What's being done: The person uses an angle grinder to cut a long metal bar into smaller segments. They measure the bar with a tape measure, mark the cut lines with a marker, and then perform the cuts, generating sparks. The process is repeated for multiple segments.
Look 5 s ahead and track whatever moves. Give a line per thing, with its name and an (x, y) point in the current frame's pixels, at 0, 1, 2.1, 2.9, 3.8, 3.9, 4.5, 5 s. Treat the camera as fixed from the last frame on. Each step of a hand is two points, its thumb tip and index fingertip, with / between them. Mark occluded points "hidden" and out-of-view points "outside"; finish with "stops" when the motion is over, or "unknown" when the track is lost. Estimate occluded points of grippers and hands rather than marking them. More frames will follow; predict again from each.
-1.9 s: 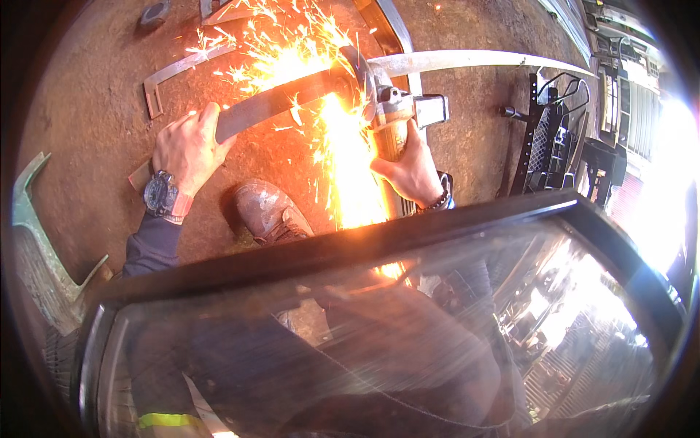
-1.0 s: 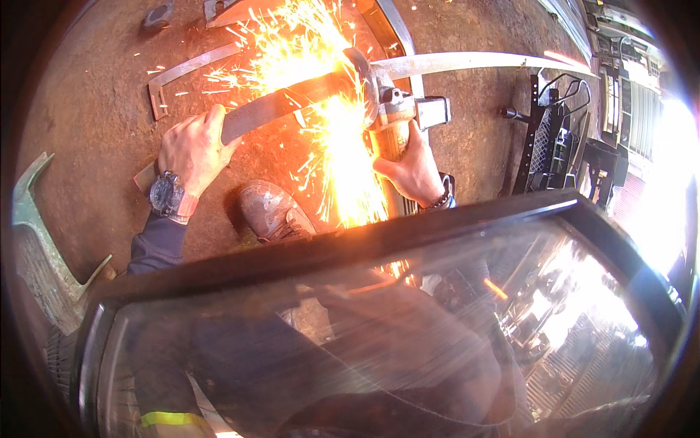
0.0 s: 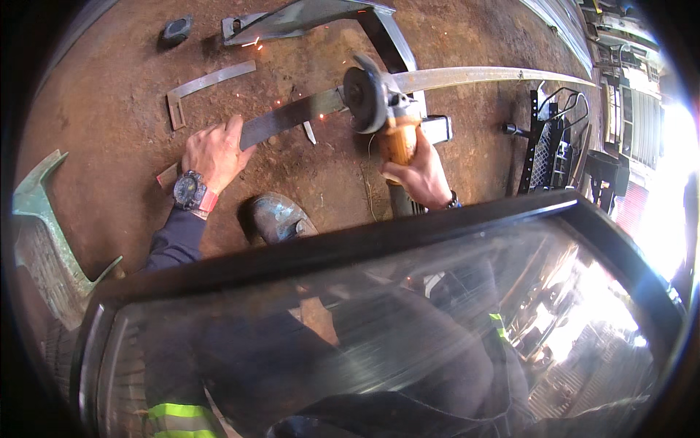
orange angle grinder: (398, 126) (390, 165) (385, 185) (390, 82) (105, 98) (102, 119) (98, 162) (96, 170)
long metal bar: (470, 74) (470, 74) (470, 74) (470, 74) (470, 74) (470, 74) (470, 74) (522, 83)
short metal bar segment: (265, 127) (254, 142) (204, 108) (174, 176) stops
left hand: (246, 148)/(235, 127) (226, 163)/(219, 143) (194, 142)/(169, 139) (316, 195)/(332, 162) (123, 141)/(109, 135) (120, 153)/(111, 153) (118, 182)/(108, 189) (381, 96)/(388, 66)
right hand: (382, 165)/(398, 136) (371, 202)/(397, 163) (378, 201)/(374, 186) (377, 118)/(358, 97) (251, 145)/(258, 138) (292, 153)/(295, 138) (311, 140)/(313, 129) (317, 221)/(310, 196)

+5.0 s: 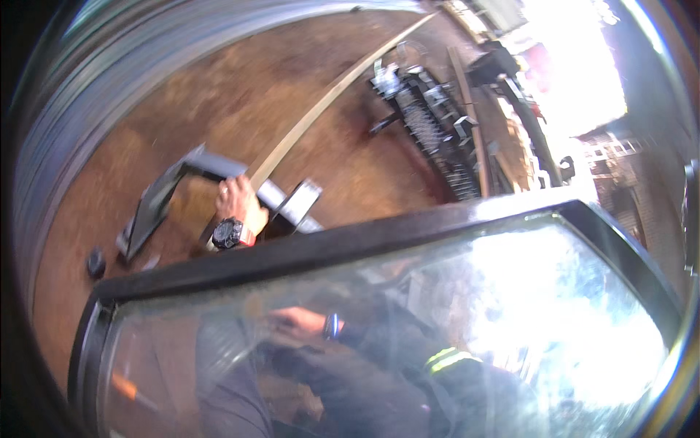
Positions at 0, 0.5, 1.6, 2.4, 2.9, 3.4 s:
long metal bar: (312, 115) (322, 105) (185, 227) stops
tape measure: (95, 263) hidden (94, 259) (170, 328) (189, 346) (191, 348)
left hand: (253, 205)/(239, 180) (233, 212)/(229, 206) (110, 273)/(93, 259) (185, 343)/(152, 321) (186, 364)/(170, 346) (182, 363)/(178, 355)
right hand: (278, 329)/(259, 316) (275, 313)/(259, 302) (274, 306)/(278, 309) (194, 360)/(151, 325) (206, 379)/(175, 342) (202, 378)/(171, 356)

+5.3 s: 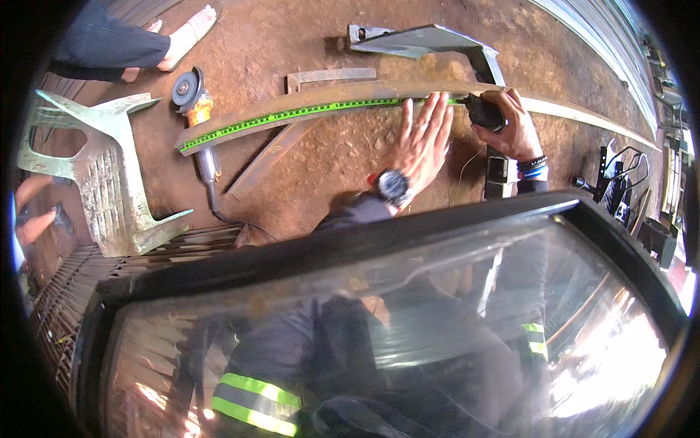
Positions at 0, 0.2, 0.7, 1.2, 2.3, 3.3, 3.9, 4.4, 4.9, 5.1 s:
tape measure: (483, 112) (473, 109) (464, 123) (466, 124) (466, 124) (430, 159) (428, 184) stops
L-shaped metal try square: (317, 76) (317, 76) (317, 76) (317, 76) (317, 76) (317, 76) (314, 81) (305, 46) (322, 119) (330, 122)
left hand: (447, 148)/(447, 107) (443, 131)/(447, 96) (435, 125)/(444, 95) (435, 126)/(445, 96) (436, 124)/(445, 95) (403, 279)/(390, 267) (299, 92)/(286, 90) outside (300, 94)/(299, 83) (308, 95)/(312, 80)
right hand: (480, 126)/(486, 96) (470, 123)/(477, 96) (478, 140)/(471, 121) (352, 139)/(363, 135) (344, 127)/(357, 123) (419, 168)/(443, 143) (418, 199)/(442, 185) (420, 195)/(442, 187) (422, 197)/(427, 188) (413, 191)/(415, 181)

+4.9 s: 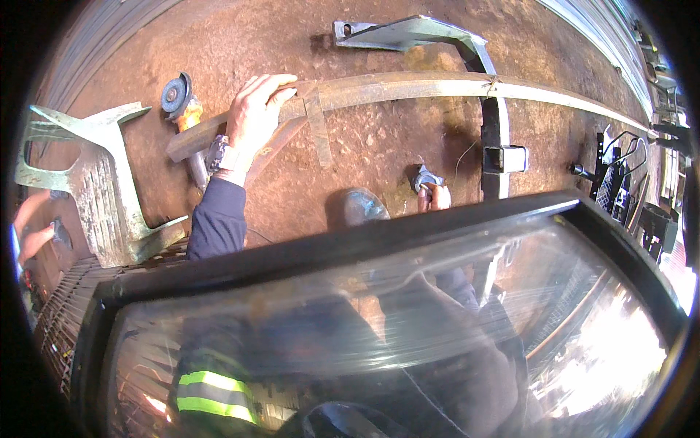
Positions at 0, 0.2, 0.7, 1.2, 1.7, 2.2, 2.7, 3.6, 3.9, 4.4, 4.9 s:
white chalk marker: hidden hidden (382, 158) (339, 108) (339, 139) (368, 140) (381, 138) hidden hidden hidden hidden
left hand: (291, 91)/(289, 80) (298, 91)/(302, 76) (304, 91)/(305, 76) (303, 94)/(307, 78) (303, 93)/(308, 79) (299, 83)/(302, 79) (300, 110)/(309, 79) (300, 110)/(305, 85) (302, 112)/(309, 87) (291, 93)/(287, 85) (225, 161)/(202, 165)
right hand: (422, 192)/(427, 183) (412, 187)/(414, 175) (381, 167)/(384, 162) (333, 113)/(341, 108) (337, 146)/(347, 147) (369, 149)/(374, 147) (382, 145)/(386, 143) (327, 65)/(335, 75) (322, 69)/(329, 79) (344, 151)/(344, 141) (393, 172)/(397, 157)

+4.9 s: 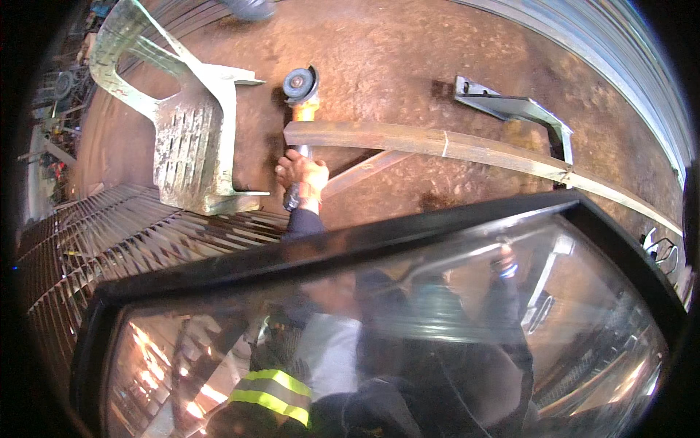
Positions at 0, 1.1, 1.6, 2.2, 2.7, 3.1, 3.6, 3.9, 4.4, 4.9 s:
orange angle grinder: (304, 109) (252, 146) (235, 127) (564, 238) (558, 237) (555, 242) (533, 234) (501, 226) stops
long metal bar: (514, 159) (514, 159) (514, 159) (536, 168) (525, 176) (545, 180) (545, 180) (534, 175) stops
left hand: (314, 164)/(290, 161) (296, 126)/(285, 123) (288, 130)/(271, 122) (372, 163)/(377, 118) (373, 167)/(375, 139) (477, 282)/(506, 246) (468, 255)/(496, 222) (394, 172)/(407, 140) (397, 166)/(407, 137) (398, 165)/(408, 136)
right hand: (460, 221)/(466, 209) (443, 229)/(441, 220) (434, 232)/(435, 215) (519, 234)/(538, 219) (521, 242)/(534, 232) (512, 247)/(531, 228) (497, 248)/(518, 227) (477, 247)/(499, 225) (474, 252)/(496, 232) (475, 252)/(497, 232)

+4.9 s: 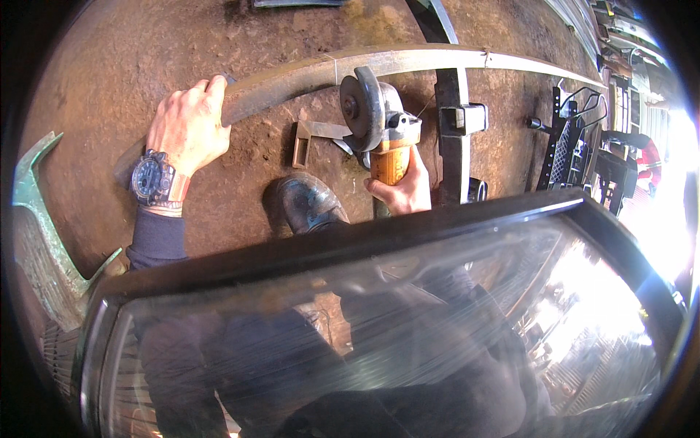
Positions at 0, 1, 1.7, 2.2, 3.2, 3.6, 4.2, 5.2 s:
orange angle grinder: (388, 142) (387, 139) (388, 135) (391, 131) (391, 124) (393, 121) (394, 117) (396, 129)
right hand: (370, 180)/(390, 144) (371, 179)/(389, 142) (368, 168)/(389, 140) (370, 171)/(393, 140) (370, 166)/(394, 136) (374, 163)/(396, 133) (376, 160)/(395, 128) (378, 172)/(394, 138)

